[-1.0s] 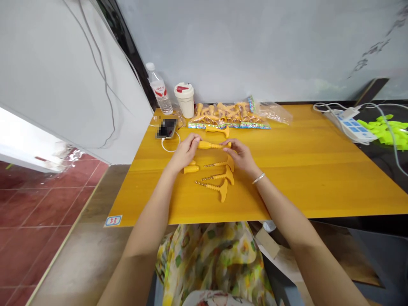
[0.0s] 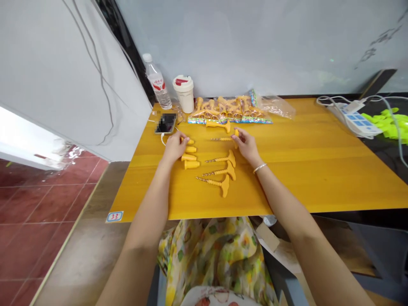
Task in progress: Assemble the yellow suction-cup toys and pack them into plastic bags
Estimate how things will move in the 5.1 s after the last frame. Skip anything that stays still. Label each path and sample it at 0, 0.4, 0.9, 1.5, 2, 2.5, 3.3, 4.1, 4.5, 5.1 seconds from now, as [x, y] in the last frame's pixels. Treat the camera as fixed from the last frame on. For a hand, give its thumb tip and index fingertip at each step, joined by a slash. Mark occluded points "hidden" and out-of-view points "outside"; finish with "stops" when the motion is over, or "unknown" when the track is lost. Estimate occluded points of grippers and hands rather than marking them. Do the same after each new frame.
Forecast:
yellow T-handle corkscrew: [225, 171] [225, 171] [225, 171] [221, 172] [221, 169] [225, 159] [224, 158] [227, 159] stops
yellow T-handle corkscrew: [226, 158] [226, 158] [226, 158] [223, 160] [220, 161] [222, 157] [228, 148] stops
yellow T-handle corkscrew: [229, 139] [223, 145] [222, 148] [223, 145] [223, 145] [224, 144] [225, 139] stops
yellow T-handle corkscrew: [224, 126] [224, 126] [224, 126] [224, 126] [224, 126] [224, 126] [224, 126] [221, 125] [217, 131] [225, 131]
yellow flared plastic sleeve: [211, 124] [211, 124] [211, 124] [211, 124] [211, 124] [211, 124] [211, 124] [211, 125] [203, 134] [200, 136]
left hand: [186, 139]/[185, 139] [188, 140]/[186, 142] [185, 137]/[185, 137] [186, 136]/[185, 137] [186, 137]/[186, 137] [187, 137]/[186, 137] [187, 137]/[187, 136] [190, 135]/[191, 133] [204, 138]/[207, 130] [205, 134]/[202, 137]
right hand: [231, 134]/[231, 128] [225, 140]/[225, 134] [218, 154]/[216, 150] [216, 171]/[217, 169] [216, 170]/[211, 150] [218, 157]/[217, 141] [226, 168]/[218, 157] [223, 126]/[222, 124] [218, 133]/[215, 127] [226, 134]/[227, 115]

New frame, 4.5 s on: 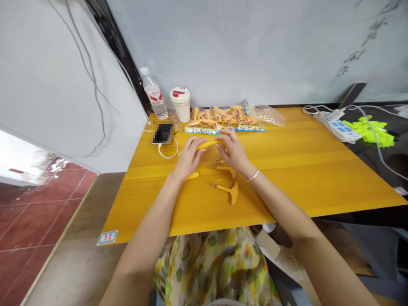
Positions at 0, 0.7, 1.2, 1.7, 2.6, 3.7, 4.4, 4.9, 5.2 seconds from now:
yellow T-handle corkscrew: [217, 142] [225, 142] [216, 148] [233, 136] [216, 139] [224, 140] stops
yellow flared plastic sleeve: [203, 145] [200, 148] [184, 142] [171, 137] [183, 148] [184, 147] [183, 150] stops
right hand: [217, 144]/[214, 138] [226, 145]/[225, 127] [224, 148]/[218, 136] [234, 136]/[232, 133] [216, 144]/[214, 134] [228, 157]/[227, 155] [222, 190]/[213, 184] [237, 184]/[229, 171] [236, 197]/[226, 188]

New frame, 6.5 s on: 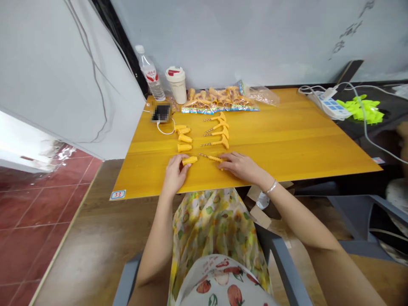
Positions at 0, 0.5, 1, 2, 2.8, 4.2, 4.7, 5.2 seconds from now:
yellow T-handle corkscrew: [217, 159] [222, 155] [232, 155] [221, 157] [223, 158] [222, 160] [223, 164] [218, 167]
yellow flared plastic sleeve: [189, 160] [190, 155] [196, 153] [202, 158] [204, 158] [204, 160] [206, 163] [203, 169]
left hand: [189, 164]/[189, 159] [191, 158]/[189, 153] [196, 156]/[196, 150] [204, 160]/[204, 154] [206, 160]/[206, 154] [205, 163]/[205, 156] [208, 165]/[208, 160] [198, 163]/[198, 157]
right hand: [226, 167]/[220, 168] [232, 154]/[227, 154] [243, 149]/[240, 150] [226, 161]/[224, 149] [221, 169]/[221, 150] [221, 162]/[221, 155] [229, 152]/[233, 171] [224, 156]/[228, 163]

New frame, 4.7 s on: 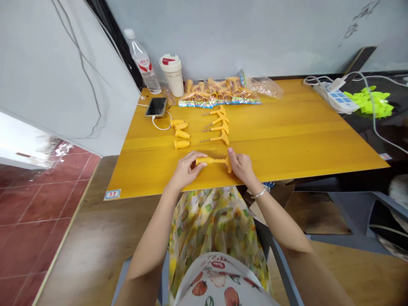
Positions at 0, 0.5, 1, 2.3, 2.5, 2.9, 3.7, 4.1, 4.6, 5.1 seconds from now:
yellow T-handle corkscrew: [220, 138] [220, 138] [217, 139] [215, 128] [216, 129] [218, 130] [218, 127] [220, 133] [217, 126] [218, 131]
yellow flared plastic sleeve: [182, 144] [182, 144] [182, 148] [197, 130] [197, 130] [198, 131] [197, 131] [201, 132] [197, 130] [200, 132]
left hand: [206, 163]/[207, 158] [196, 161]/[196, 154] [181, 153]/[182, 145] [197, 133]/[196, 128] [196, 133]/[196, 128] [197, 134]/[197, 129] [198, 134]/[196, 128] [200, 136]/[199, 131] [199, 133]/[195, 127] [200, 136]/[198, 130]
right hand: [228, 149]/[233, 169] [223, 153]/[228, 160] [229, 143]/[222, 146] [220, 126]/[219, 113] [219, 124]/[217, 119] [216, 136]/[215, 125] [216, 134]/[215, 120] [222, 118]/[224, 141] [219, 135]/[217, 114] [221, 121]/[223, 142]

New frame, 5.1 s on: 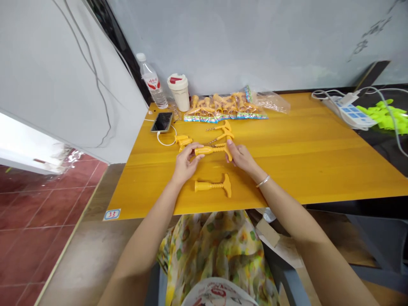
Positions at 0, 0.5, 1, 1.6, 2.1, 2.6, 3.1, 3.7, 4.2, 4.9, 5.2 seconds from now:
yellow T-handle corkscrew: [222, 150] [220, 145] [223, 157] [221, 167] [219, 167] [218, 168] [220, 172] stops
yellow T-handle corkscrew: [224, 135] [224, 135] [224, 135] [224, 135] [224, 135] [224, 135] [225, 145] [222, 146] [220, 147] [218, 150] [218, 151]
yellow flared plastic sleeve: [203, 150] [201, 148] [204, 157] [205, 167] [204, 166] [205, 170] stops
yellow flared plastic sleeve: [186, 150] [186, 150] [186, 150] [186, 150] [186, 150] [186, 150] [188, 153] [189, 154] [188, 149] [198, 153] [198, 153]
left hand: [203, 155]/[202, 148] [201, 152]/[199, 145] [206, 161]/[202, 155] [205, 171]/[204, 164] [205, 172]/[203, 165] [204, 170]/[199, 170] [185, 153]/[190, 146] [186, 156]/[192, 151] [190, 150]/[190, 145] [202, 154]/[203, 147] [202, 155]/[203, 148]
right hand: [226, 140]/[227, 161] [231, 140]/[222, 136] [231, 138]/[231, 133] [229, 144]/[228, 136] [217, 170]/[217, 165] [217, 172]/[218, 168] [237, 147]/[224, 143] [227, 152]/[221, 151] [227, 145]/[220, 144] [226, 145]/[221, 139] [227, 147]/[219, 138]

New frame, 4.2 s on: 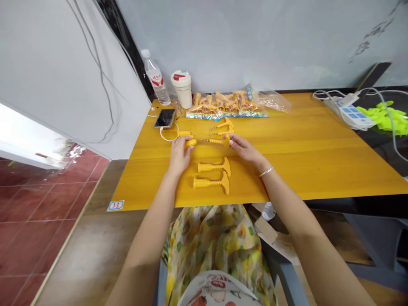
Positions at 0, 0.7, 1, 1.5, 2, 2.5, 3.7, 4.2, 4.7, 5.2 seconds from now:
yellow T-handle corkscrew: [221, 142] [220, 146] [220, 146] [220, 143] [219, 143] [221, 148] [222, 148] [217, 147] [218, 153] [218, 153]
yellow flared plastic sleeve: [191, 143] [201, 146] [201, 147] [200, 146] [202, 147] [205, 149] [204, 151] [202, 150] [202, 157] [202, 157]
left hand: [192, 146]/[192, 141] [203, 150]/[204, 143] [204, 150]/[205, 144] [204, 149]/[204, 143] [205, 150]/[206, 143] [206, 152]/[207, 145] [210, 154]/[208, 147] [205, 152]/[203, 147] [186, 141]/[188, 137] [191, 141]/[193, 136]
right hand: [228, 141]/[222, 140] [228, 140]/[222, 135] [228, 142]/[221, 134] [223, 147]/[217, 140] [224, 141]/[220, 134] [223, 140]/[223, 155] [226, 136]/[228, 159] [242, 126]/[234, 148] [228, 134]/[227, 128] [229, 134]/[228, 132]

